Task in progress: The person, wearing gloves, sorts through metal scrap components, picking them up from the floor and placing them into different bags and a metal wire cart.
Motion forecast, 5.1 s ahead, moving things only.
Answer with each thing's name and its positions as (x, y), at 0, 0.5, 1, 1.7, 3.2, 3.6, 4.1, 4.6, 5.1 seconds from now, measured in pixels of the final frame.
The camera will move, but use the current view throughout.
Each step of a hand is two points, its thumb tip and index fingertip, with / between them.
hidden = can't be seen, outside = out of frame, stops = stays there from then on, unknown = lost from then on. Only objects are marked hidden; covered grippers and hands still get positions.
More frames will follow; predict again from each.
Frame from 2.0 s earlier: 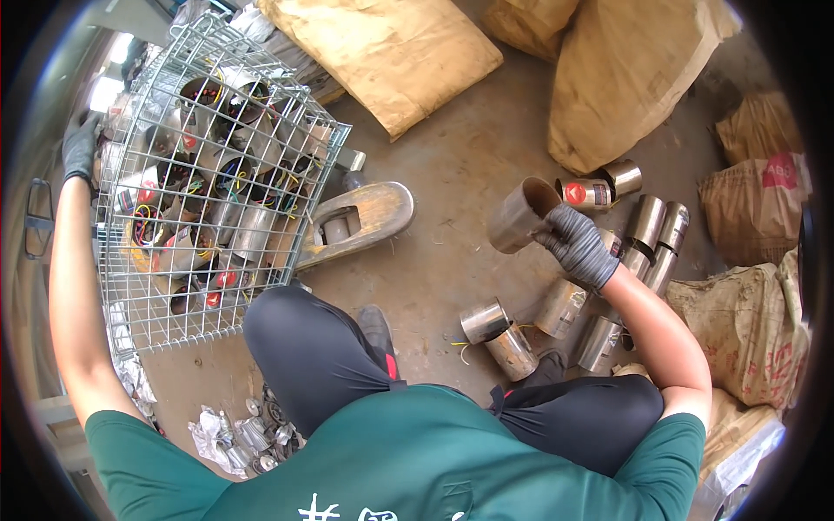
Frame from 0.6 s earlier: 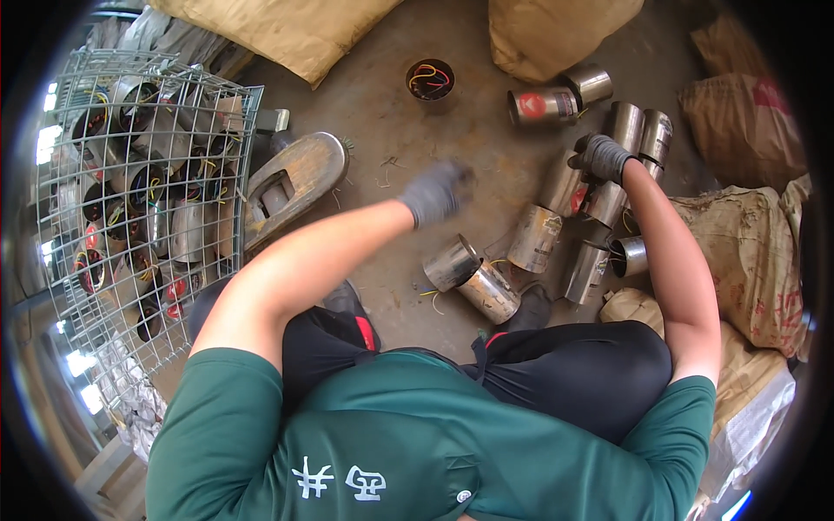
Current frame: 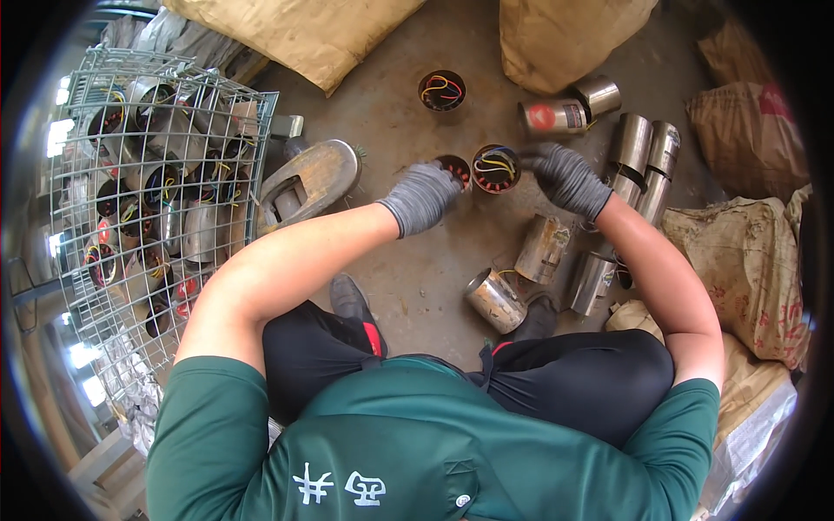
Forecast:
steel motor cylinder with red label: (553, 117) (549, 117) (535, 128) (517, 129) hidden hidden hidden hidden hidden
short steel motor cylinder: (598, 96) (598, 96) (598, 96) (599, 94) (529, 114) stops
steel motor cylinder with white and yellow wires: (632, 141) (632, 141) (632, 141) (632, 141) (598, 140) (585, 115) (597, 146) (591, 134) (576, 140)
steel motor cylinder with red label and blue wire: (495, 168) (496, 164) (495, 188) (494, 195) hidden hidden hidden hidden hidden
stained steel motor cylinder: (542, 249) (542, 249) (542, 249) (542, 249) (542, 249) (542, 249) (544, 252) (514, 183) (508, 206)
left hand: (449, 205)/(450, 195) (484, 190)/(491, 184) (502, 211)/(497, 201) (499, 166)/(512, 154) (34, 216)/(33, 217) (295, 117)/(321, 83) (553, 240)/(555, 221) (499, 211)/(505, 205) (484, 194)/(494, 194)
right hand: (539, 172)/(523, 160) (579, 117)/(574, 118) (549, 158)/(541, 146) (581, 104)/(605, 85) (608, 137)/(609, 113) (585, 140)/(576, 123) (592, 137)/(586, 129) (575, 152)/(577, 125) (590, 136)/(584, 141)

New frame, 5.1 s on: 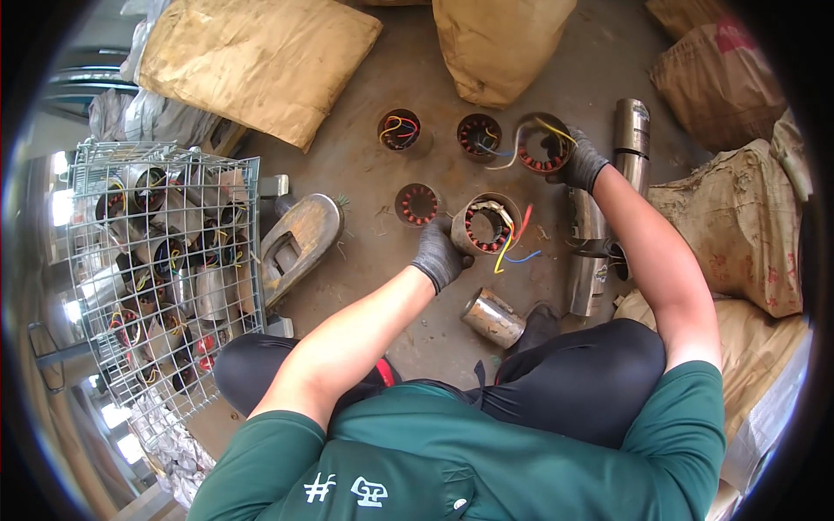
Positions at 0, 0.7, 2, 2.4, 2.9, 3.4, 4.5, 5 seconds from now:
steel motor cylinder with white and yellow wires: (542, 145) (521, 183) (367, 232) (334, 254) (61, 216) hidden hidden hidden
steel motor cylinder with white inner rim: (586, 215) (586, 215) (586, 215) (586, 215) (586, 215) (588, 217) (492, 194) (476, 238)
stained steel motor cylinder: (485, 225) (442, 237) (43, 304) hidden hidden hidden hidden hidden
left hand: (461, 219)/(472, 216) (455, 219)/(451, 159) (29, 333)/(28, 332) (236, 267)/(218, 215) (73, 265)/(71, 248) unknown
right hand: (556, 136)/(552, 142) (498, 142)/(503, 133) (375, 215)/(377, 207) (354, 244)/(361, 235) (534, 55)/(519, 28) (572, 191)/(575, 182) (501, 187)/(492, 184) (620, 129)/(657, 109)

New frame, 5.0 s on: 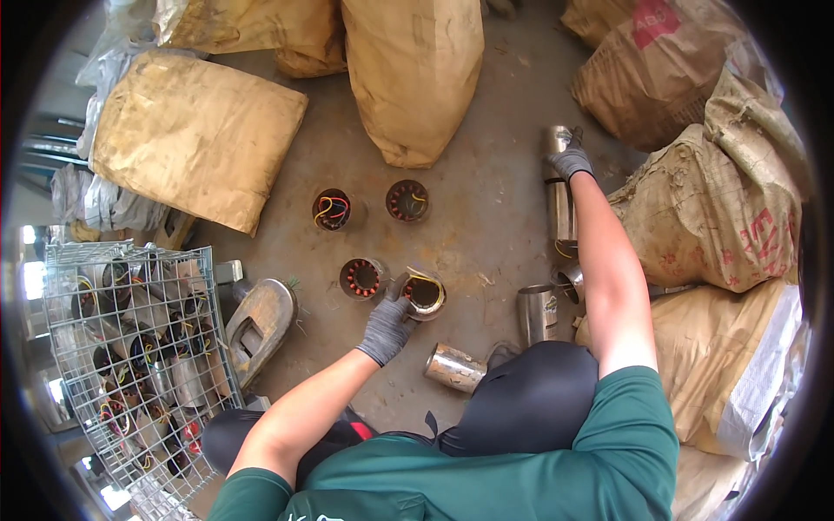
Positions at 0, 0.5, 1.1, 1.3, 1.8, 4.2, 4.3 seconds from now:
steel motor cylinder with green and yellow wires: (558, 148) (461, 144) (444, 198) (435, 236) (429, 250) hidden hidden
steel motor cylinder with black lettering: (538, 315) (538, 315) (538, 315) (538, 315) (538, 315) (539, 292) (530, 290)
left hand: (414, 319)/(414, 299) (406, 300)/(408, 274) (404, 298)/(399, 267) (407, 288)/(410, 257) (422, 279)/(432, 269) unknown
right hand: (544, 156)/(579, 125) (484, 161)/(501, 118) (460, 192)/(461, 169) (451, 228)/(440, 223) (551, 189)/(576, 159) (532, 271)/(520, 259) (527, 270)/(514, 257)

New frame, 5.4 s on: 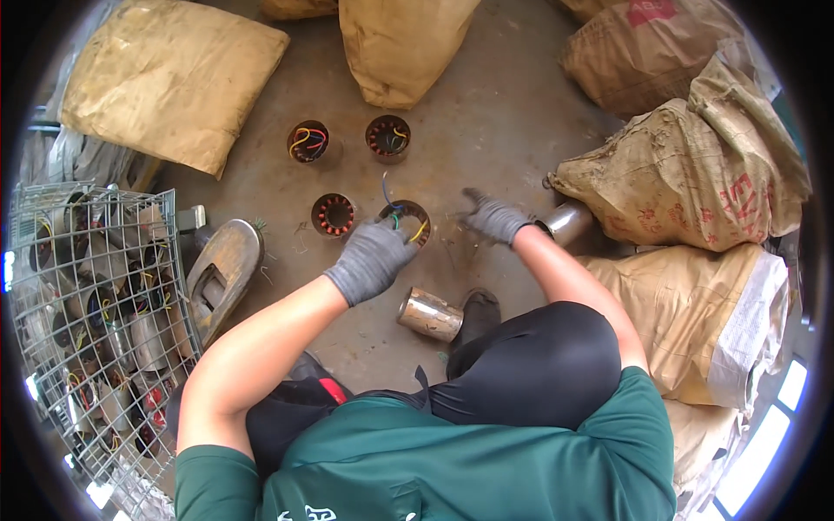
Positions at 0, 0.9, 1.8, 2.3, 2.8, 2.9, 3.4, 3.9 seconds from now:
rusty steel motor cylinder: (430, 315) (439, 313) (373, 296) (382, 286) (327, 278) (308, 252) (337, 148) (352, 173)
steel motor cylinder with dirty wires: (566, 223) (449, 193) (446, 193) (446, 194) (435, 204) stops
left hand: (397, 258)/(402, 250) (424, 306)/(419, 300) (360, 270)/(382, 275) (359, 266)/(375, 273) (322, 253)/(317, 245) (312, 240)/(303, 225) (354, 168)/(347, 159) (413, 225)/(429, 213)
right hand: (460, 214)/(467, 204) (477, 191)/(467, 172) (468, 195)/(465, 175) (469, 195)/(464, 175) (460, 206)/(451, 187) (455, 206)/(448, 188) (455, 205)/(449, 188) (468, 185)/(463, 183)

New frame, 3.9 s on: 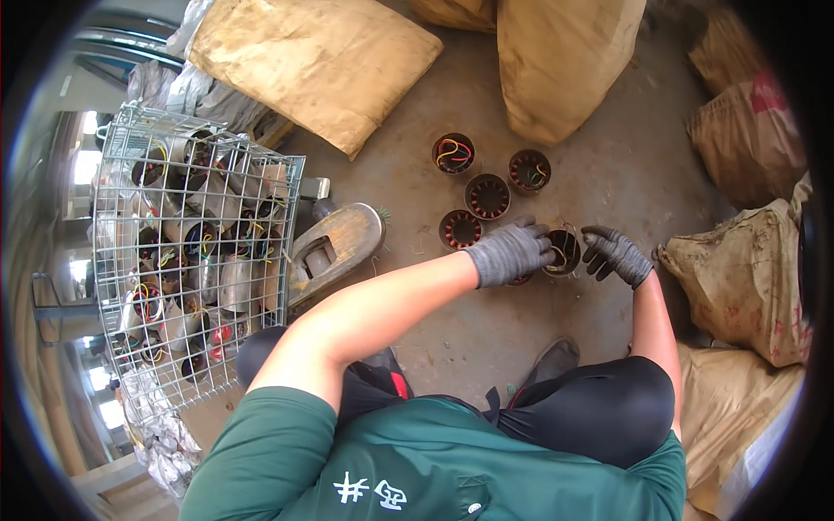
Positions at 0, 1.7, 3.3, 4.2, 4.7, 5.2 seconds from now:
steel motor cylinder with red windings: (460, 231) (460, 231) (143, 495) hidden hidden hidden
rusty steel motor cylinder: (487, 197) (520, 170) (731, 313) (767, 319) (742, 137) (612, 83)
brown sack with white lining: (564, 65) (564, 65) (564, 65) (564, 65) (592, 68) (584, 64)
left hand: (531, 261)/(547, 254) (438, 241)/(441, 220) (183, 499)/(183, 485) unknown
right hand: (588, 238)/(583, 233) (509, 163)/(493, 154) unknown

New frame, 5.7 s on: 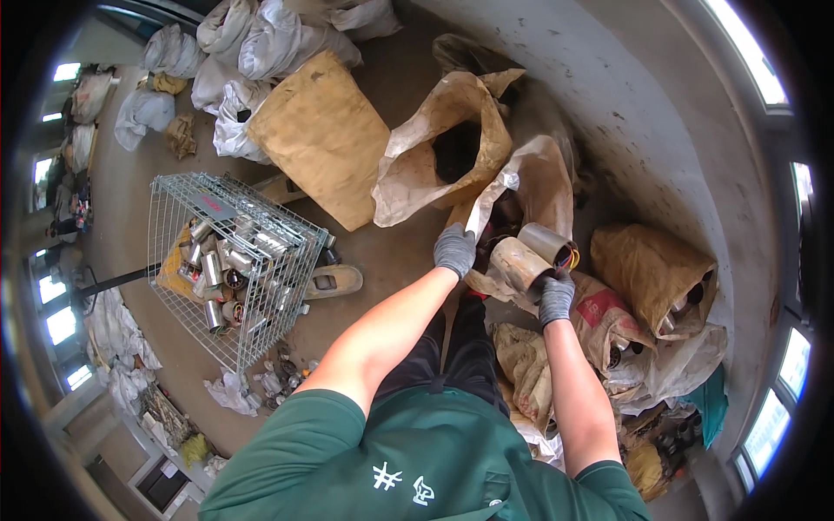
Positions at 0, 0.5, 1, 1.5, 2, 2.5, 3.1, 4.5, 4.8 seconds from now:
rusty steel motor cylinder: (521, 264) (468, 244) (468, 244) (468, 244) hidden hidden hidden hidden hidden
brown sack with white lining: (515, 221) (496, 220) (479, 237) (551, 230) (626, 205) (621, 188) (623, 206) stops
left hand: (470, 231)/(462, 236) (436, 239)/(429, 243) (419, 262)/(414, 258) (484, 227)/(485, 223) (563, 188)/(560, 192) (592, 183)/(586, 184) (510, 184)/(498, 184) (584, 199)/(581, 187) (497, 213)/(497, 201)
right hand: (545, 275)/(545, 267) (524, 264)/(540, 246) (532, 287)/(538, 283) (610, 291)/(615, 273) (677, 267)/(679, 260) (558, 412)/(554, 408) (686, 288)/(694, 280) (402, 406)/(393, 405) (386, 411)/(383, 405)

